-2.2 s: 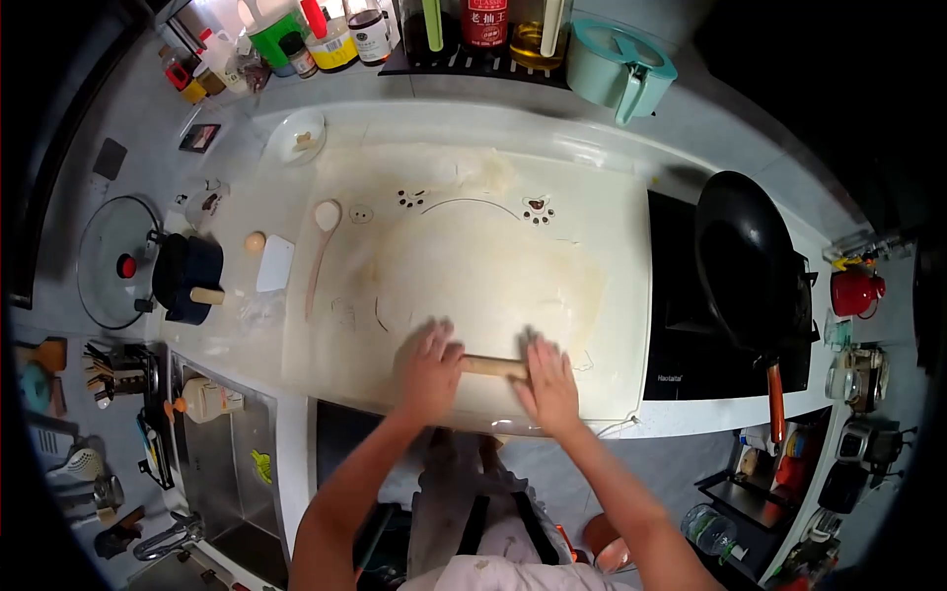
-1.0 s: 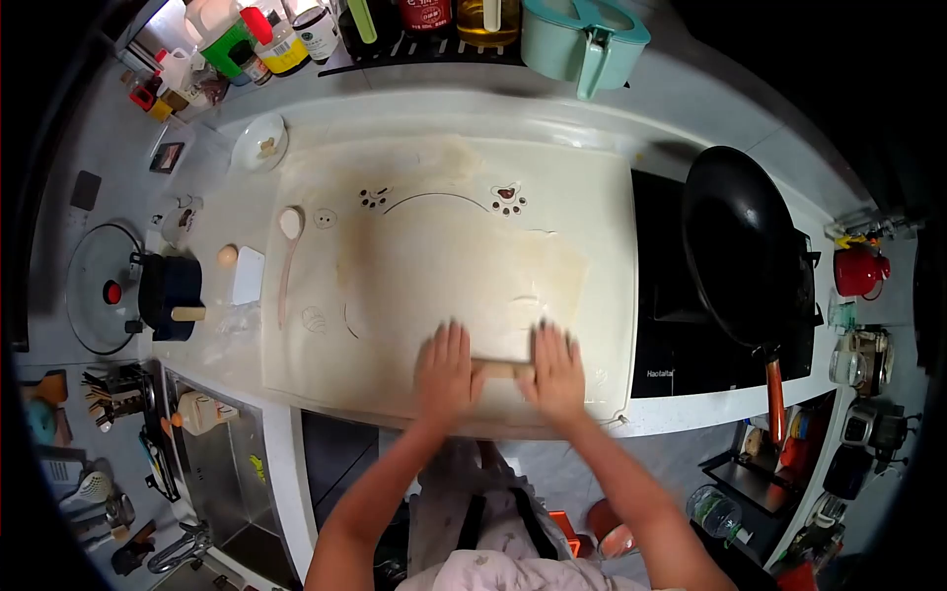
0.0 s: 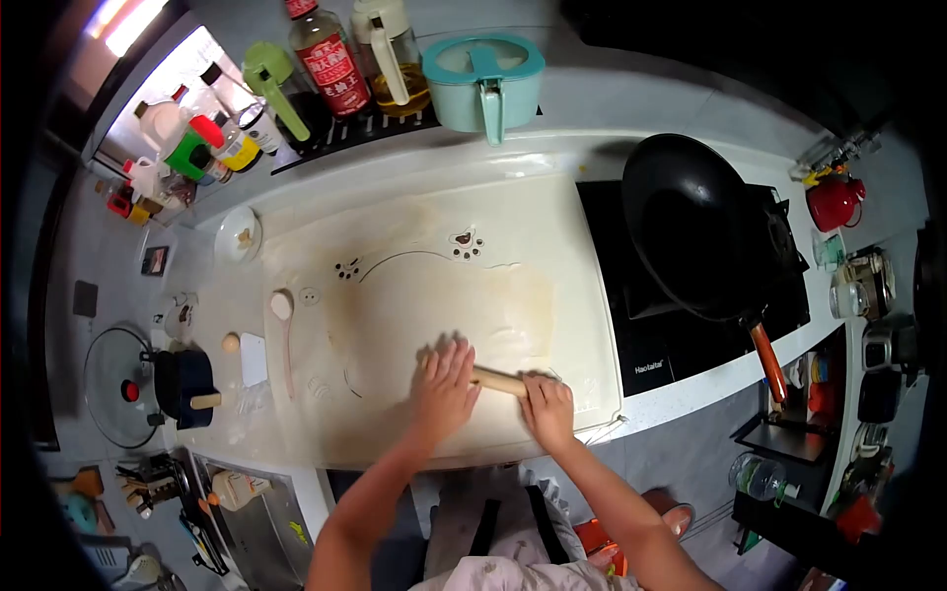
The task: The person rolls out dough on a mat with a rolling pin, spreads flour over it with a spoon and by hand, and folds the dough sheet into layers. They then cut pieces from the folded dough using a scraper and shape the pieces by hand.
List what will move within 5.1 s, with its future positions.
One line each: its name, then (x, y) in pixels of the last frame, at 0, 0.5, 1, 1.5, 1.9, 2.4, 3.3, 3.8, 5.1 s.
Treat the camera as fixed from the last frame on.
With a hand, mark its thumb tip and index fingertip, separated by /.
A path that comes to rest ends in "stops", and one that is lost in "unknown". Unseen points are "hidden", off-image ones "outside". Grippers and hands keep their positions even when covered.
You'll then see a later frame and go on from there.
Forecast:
wooden rolling pin: (493, 380) (501, 338) (499, 320) (465, 355) (409, 359) (391, 373) (398, 395) (400, 418) (364, 347)
left hand: (480, 388)/(470, 350) (495, 323)/(488, 293) (492, 302)/(484, 267) (452, 340)/(452, 320) (398, 323)/(392, 295) (382, 360)/(375, 331) (398, 354)/(378, 321) (392, 396)/(371, 364) (385, 326)/(382, 298)
right hand: (522, 399)/(527, 376) (522, 337)/(551, 308) (524, 316)/(551, 285) (494, 373)/(492, 356) (430, 337)/(449, 305) (402, 372)/(422, 331) (415, 401)/(412, 372) (414, 410)/(429, 377) (360, 369)/(379, 328)

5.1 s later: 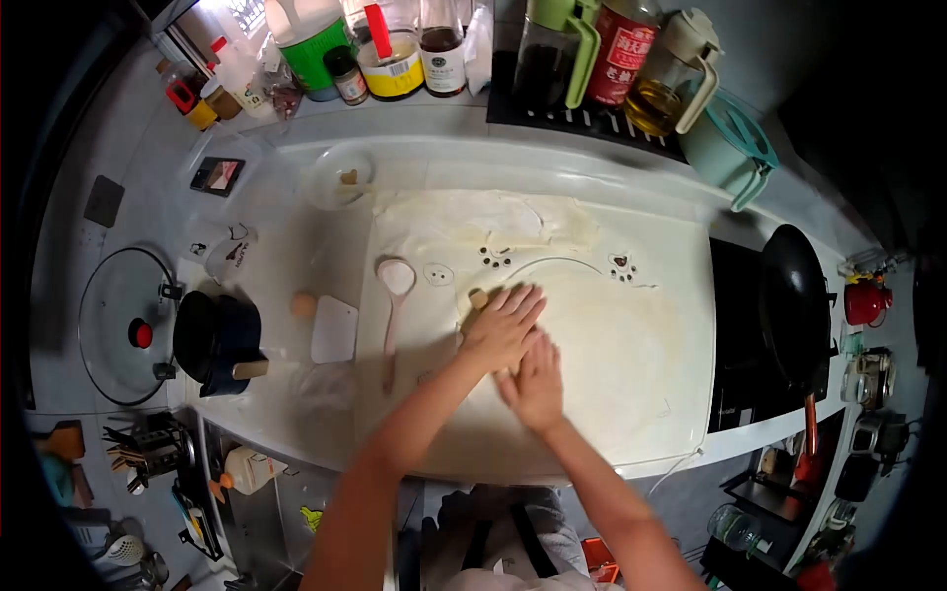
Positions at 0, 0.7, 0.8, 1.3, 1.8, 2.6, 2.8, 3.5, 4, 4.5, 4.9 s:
wooden rolling pin: (507, 350) (450, 376) (445, 378) (523, 381) (537, 342) (513, 362) (510, 358) (490, 413) (491, 418) (516, 429) (520, 403)
left hand: (539, 332)/(540, 301) (445, 381)/(451, 351) (438, 387)/(440, 356) (518, 408)/(515, 370) (530, 321)/(518, 287) (488, 367)/(492, 341) (512, 312)/(511, 284) (459, 418)/(459, 384) (468, 408)/(466, 386) (495, 427)/(496, 396) (513, 376)/(508, 343)
right hand: (497, 373)/(533, 334) (433, 434)/(446, 392) (445, 437)/(448, 400) (554, 412)/(569, 379) (548, 351)/(571, 312) (533, 389)/(553, 349) (536, 334)/(560, 301) (472, 441)/(505, 404) (522, 438)/(520, 424) (522, 449)/(555, 413) (541, 394)/(578, 362)

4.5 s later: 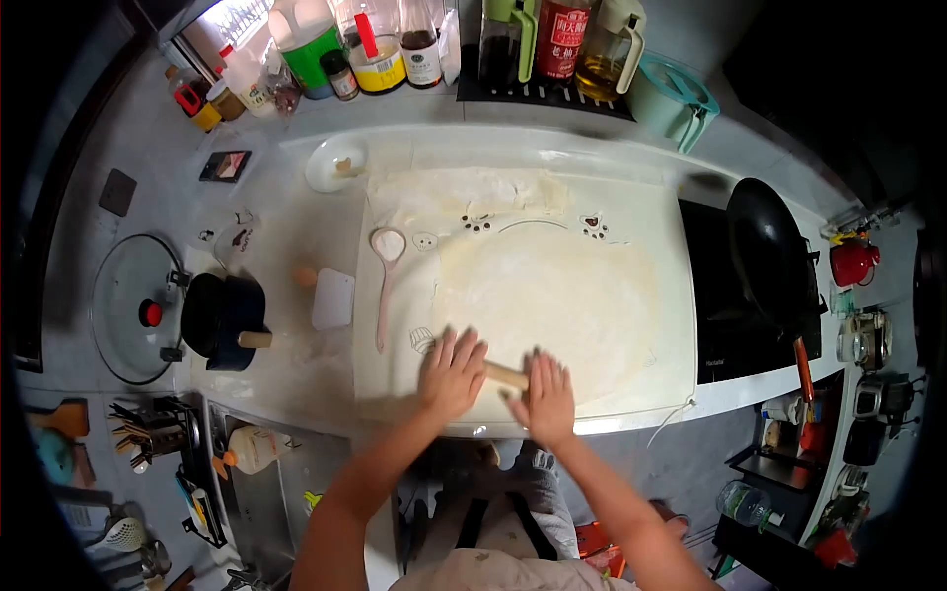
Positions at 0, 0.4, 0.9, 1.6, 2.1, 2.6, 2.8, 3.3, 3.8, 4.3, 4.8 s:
wooden rolling pin: (503, 375) (506, 351) (499, 391) (565, 367) (587, 310) (594, 278) (597, 288) (633, 265) (652, 247) (655, 243) (626, 263)
left hand: (483, 375)/(482, 344) (497, 327)/(490, 295) (504, 411)/(499, 378) (557, 375)/(557, 335) (574, 271)/(567, 257) (586, 232)/(582, 216) (586, 254)/(585, 242) (620, 291)/(615, 257) (679, 252)/(673, 229) (684, 240)/(679, 217) (613, 272)/(603, 241)
right hand: (510, 396)/(539, 358) (525, 341)/(557, 309) (535, 407)/(535, 388) (590, 381)/(614, 353) (617, 273)/(632, 253) (613, 272)/(629, 245) (605, 306)/(617, 277) (638, 288)/(650, 264) (668, 261)/(682, 242) (676, 264)/(690, 248) (650, 277)/(664, 252)

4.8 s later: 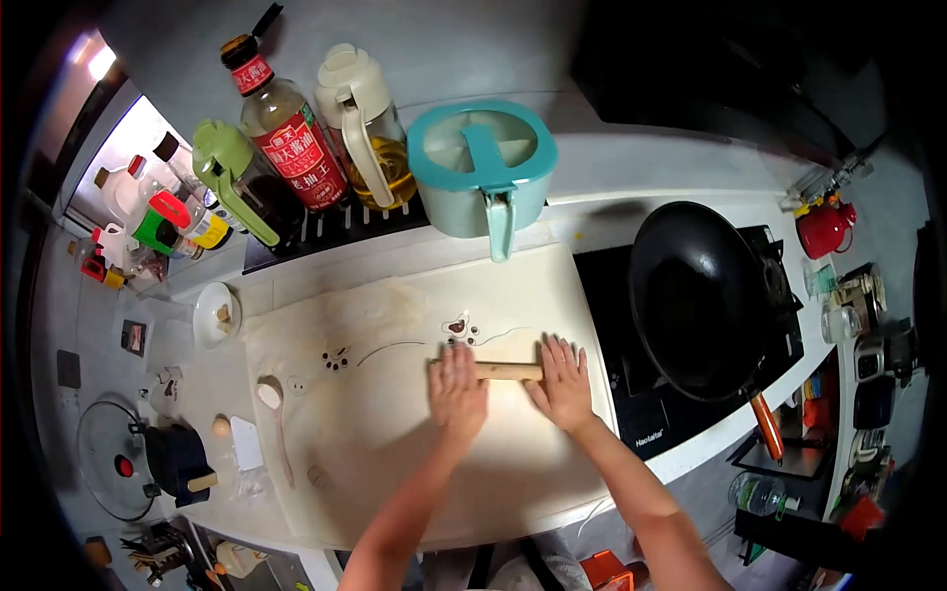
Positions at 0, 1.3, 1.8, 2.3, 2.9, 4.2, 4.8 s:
wooden rolling pin: (500, 371) (497, 319) (504, 321) (521, 439) (512, 459) (523, 525) (480, 504)
left hand: (490, 380)/(469, 350) (452, 342)/(444, 319) (501, 408)/(481, 374) (504, 414)/(482, 381) (493, 478)/(500, 455) (521, 546)/(497, 530) (469, 504)/(444, 481)
right hand: (531, 381)/(547, 346) (525, 298)/(542, 269) (530, 341)/(533, 322) (534, 376)/(546, 344) (536, 435)/(534, 414) (562, 517)/(554, 498) (484, 480)/(488, 446)

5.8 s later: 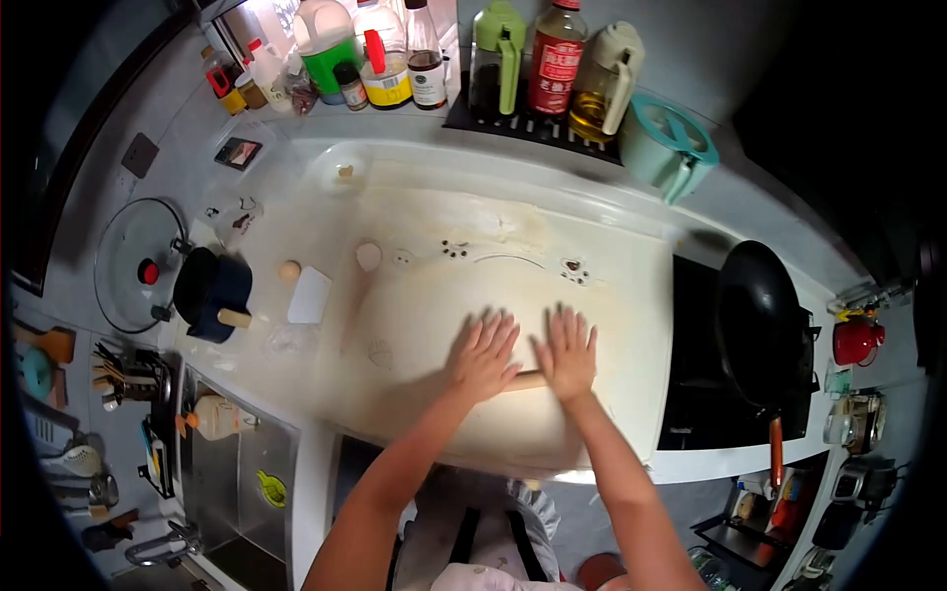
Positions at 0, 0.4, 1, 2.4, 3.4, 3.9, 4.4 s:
wooden rolling pin: (524, 381) (524, 369) (515, 302) (471, 330) (412, 389) (428, 388) (527, 412)
left hand: (518, 366)/(513, 330) (513, 390)/(507, 353) (515, 347)/(501, 308) (441, 334)/(448, 304) (410, 375)/(412, 341) (410, 386)/(415, 362) (511, 418)/(503, 380)
right hand: (541, 342)/(557, 311) (534, 368)/(556, 343) (516, 288)/(527, 259) (462, 363)/(493, 327) (418, 404)/(440, 369) (461, 415)/(447, 393) (528, 423)/(550, 387)

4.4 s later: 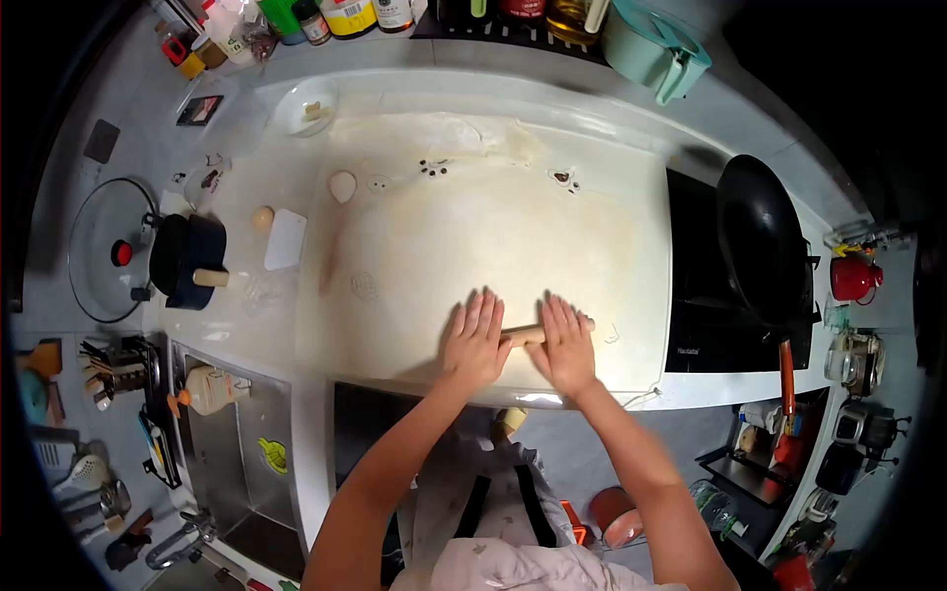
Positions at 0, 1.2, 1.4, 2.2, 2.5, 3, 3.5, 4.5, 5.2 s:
wooden rolling pin: (527, 334) (549, 348) (575, 328) (650, 297) (651, 277) (636, 217) (640, 203) (670, 180) (651, 180)
left hand: (509, 341)/(498, 300) (540, 381)/(543, 342) (555, 326)/(562, 290) (656, 289)/(668, 258) (666, 289)/(676, 258) (617, 216)/(621, 183) (631, 196)/(632, 171) (625, 277)/(628, 244) (558, 221)/(574, 196)
right hand: (529, 346)/(549, 304) (564, 379)/(573, 359) (563, 357)/(595, 330) (630, 319)/(658, 304) (641, 327)/(654, 313) (648, 225)/(672, 210) (648, 207)/(670, 189) (650, 214)/(654, 197) (614, 248)/(621, 244)

